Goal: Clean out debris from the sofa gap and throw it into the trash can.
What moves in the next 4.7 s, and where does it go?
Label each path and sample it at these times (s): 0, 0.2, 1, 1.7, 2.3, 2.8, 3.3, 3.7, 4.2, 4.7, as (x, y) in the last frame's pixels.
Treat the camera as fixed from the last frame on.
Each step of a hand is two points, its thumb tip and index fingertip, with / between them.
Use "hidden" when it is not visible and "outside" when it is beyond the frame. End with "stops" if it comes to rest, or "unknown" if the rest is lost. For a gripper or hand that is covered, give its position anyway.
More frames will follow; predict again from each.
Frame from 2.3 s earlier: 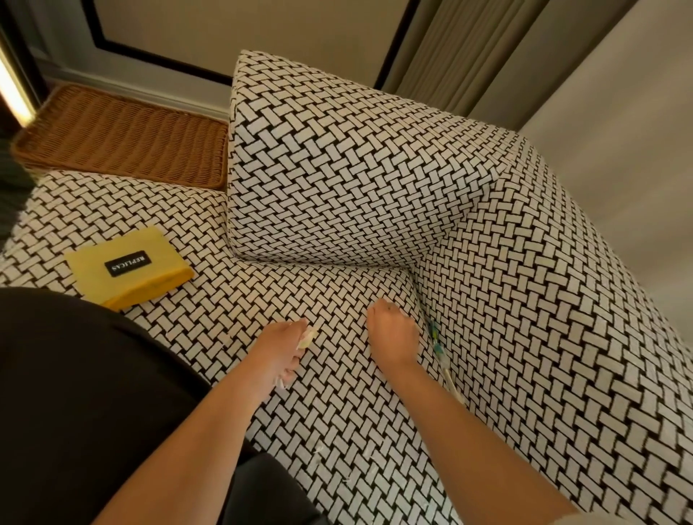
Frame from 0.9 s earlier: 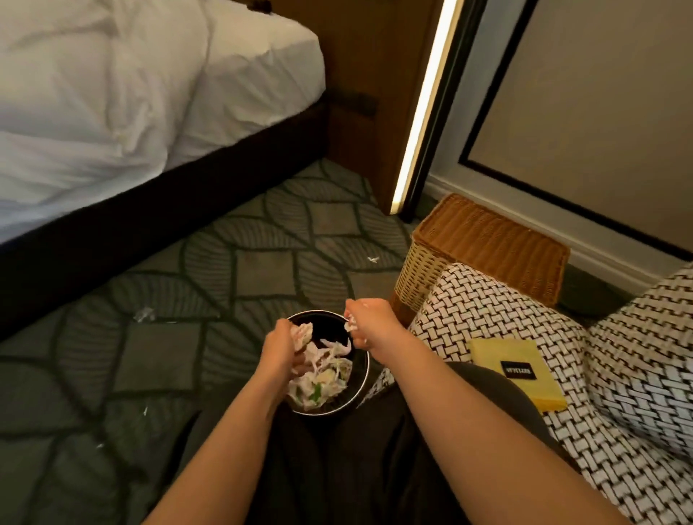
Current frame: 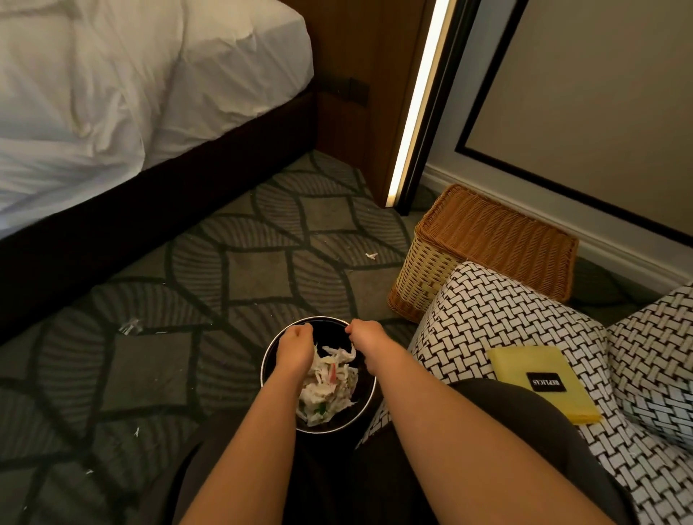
left hand: (308, 327)/(313, 331) (321, 332)/(328, 331) outside outside outside outside outside outside outside outside
right hand: (353, 325)/(349, 331) (359, 312)/(355, 312) outside/(684, 422) outside outside outside outside outside outside outside

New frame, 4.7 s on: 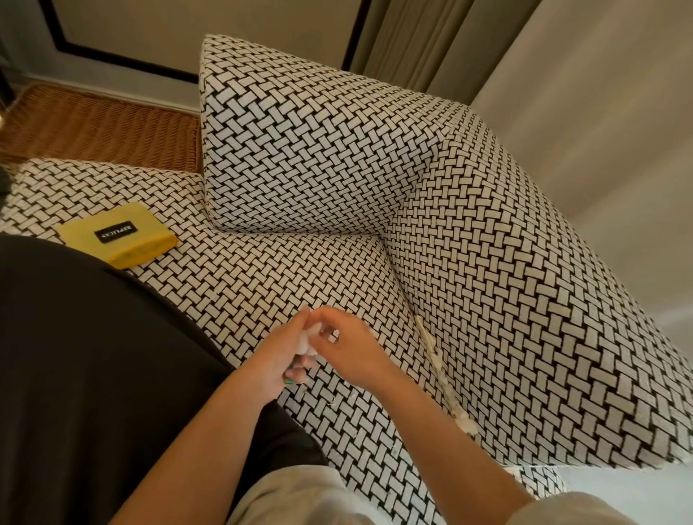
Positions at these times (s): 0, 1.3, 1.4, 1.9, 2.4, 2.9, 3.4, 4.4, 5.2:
green wrapper: (288, 381) (222, 351) (182, 341) hidden hidden hidden hidden hidden hidden
white tissue scrap: (307, 340) (232, 296) (180, 280) outside outside outside hidden hidden hidden
flat white paper piece: (428, 339) (253, 275) (202, 258) outside outside hidden hidden hidden hidden
left hand: (310, 306)/(328, 328) (228, 268)/(241, 289) (179, 255)/(195, 267) outside outside outside outside (241, 272)/(258, 282) (411, 366)/(423, 380)
right hand: (308, 331)/(300, 327) (263, 268)/(257, 272) (221, 250)/(214, 253) outside outside outside outside (269, 258)/(255, 249) (434, 369)/(430, 363)

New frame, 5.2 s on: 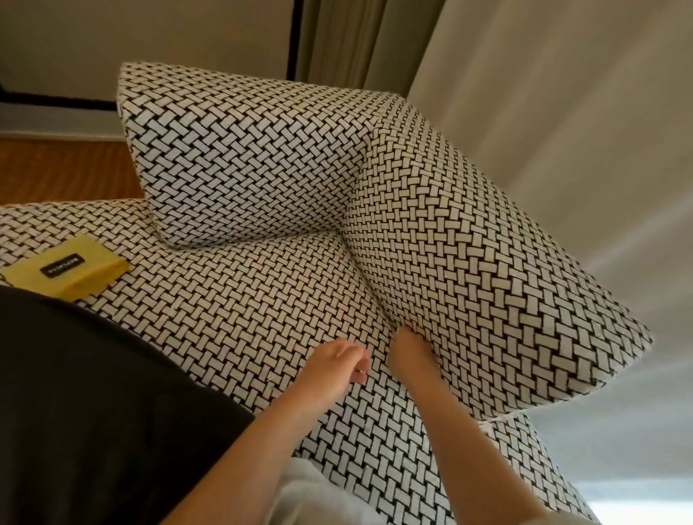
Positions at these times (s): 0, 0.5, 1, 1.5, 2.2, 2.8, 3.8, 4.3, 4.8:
white tissue piece: hidden hidden (321, 367) (315, 395) (291, 387) (276, 384) (274, 381) (277, 379) (275, 376)
white tissue wad: hidden hidden hidden hidden hidden hidden (404, 351) (358, 344) (343, 358)
left hand: (363, 344)/(376, 355) (312, 361)/(322, 372) (327, 349)/(342, 362) (327, 372)/(331, 383) (309, 357)/(306, 384) (295, 354)/(291, 380) (292, 356)/(285, 377) (293, 356)/(297, 370) (293, 348)/(301, 362)
right hand: (399, 346)/(397, 342) (405, 344)/(401, 335) (321, 370)/(311, 365) (419, 381)/(408, 356) (427, 376)/(434, 375) (423, 372)/(414, 366) (396, 351)/(395, 355) (354, 306)/(345, 307) (328, 369)/(339, 340)

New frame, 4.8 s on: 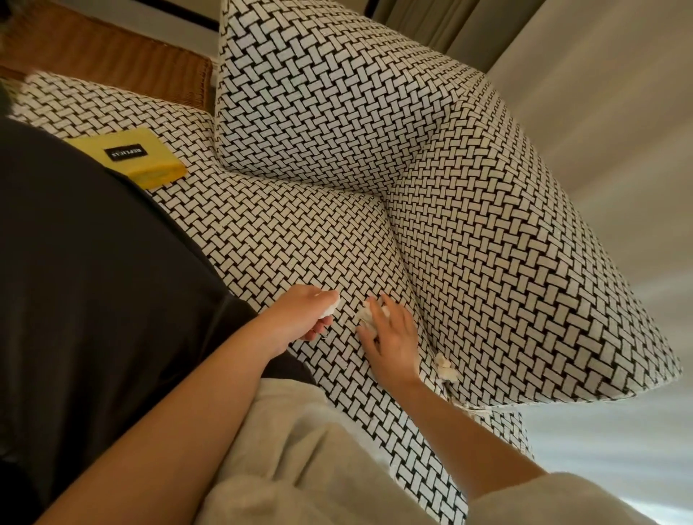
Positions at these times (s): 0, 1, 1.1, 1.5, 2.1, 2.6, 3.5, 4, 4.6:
white tissue piece: (330, 307) outside outside outside outside hidden hidden hidden hidden
white tissue wad: (369, 317) (116, 107) outside outside outside outside hidden hidden hidden
left hand: (336, 291)/(341, 306) outside/(20, 128) outside outside outside outside outside (277, 182)/(290, 190) (419, 322)/(414, 322)
right hand: (356, 321)/(367, 300) (72, 107)/(83, 131) outside outside outside outside outside (312, 220)/(298, 186) (431, 358)/(433, 349)

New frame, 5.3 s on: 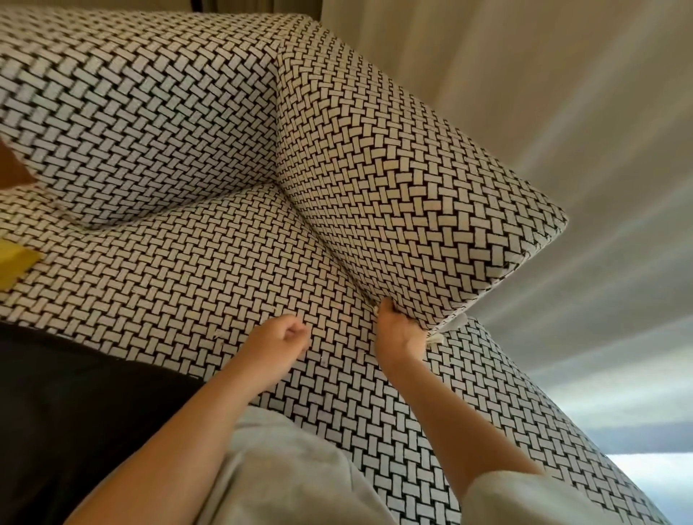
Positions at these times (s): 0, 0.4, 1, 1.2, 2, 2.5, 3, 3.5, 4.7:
small crumpled tissue: (379, 310) (330, 316) (321, 334) (327, 337) (325, 342) (320, 338) (157, 291) outside hidden
twisted white paper strip: (435, 339) (435, 339) (435, 339) (423, 346) (416, 347) (344, 341) (185, 287) outside hidden
left hand: (310, 328)/(315, 340) (323, 306)/(321, 293) (318, 326)/(323, 331) (324, 326)/(329, 336) (327, 331)/(329, 339) (319, 325)/(322, 335) (140, 279)/(169, 291) outside outside
right hand: (387, 329)/(387, 307) (340, 297)/(332, 306) (361, 338)/(363, 344) (407, 347)/(423, 340) (413, 337)/(422, 352) (341, 344)/(338, 343) (215, 283)/(210, 303) outside outside

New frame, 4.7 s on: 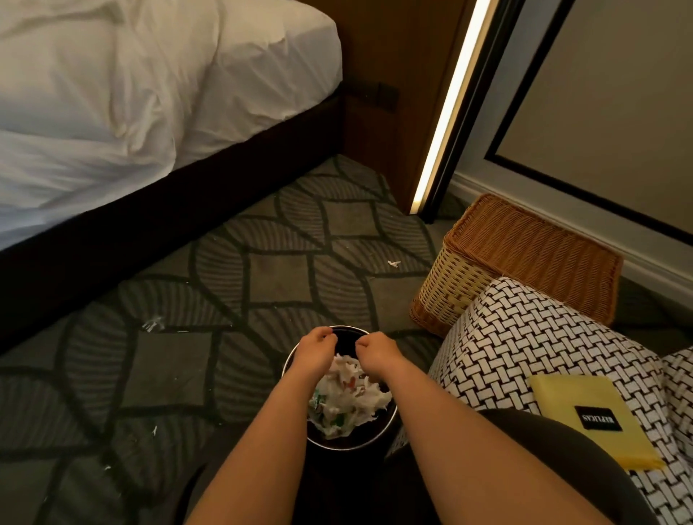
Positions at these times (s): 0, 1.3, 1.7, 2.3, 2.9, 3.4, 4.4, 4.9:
left hand: (330, 332)/(330, 325) outside unknown
right hand: (364, 349)/(359, 362) outside outside unknown

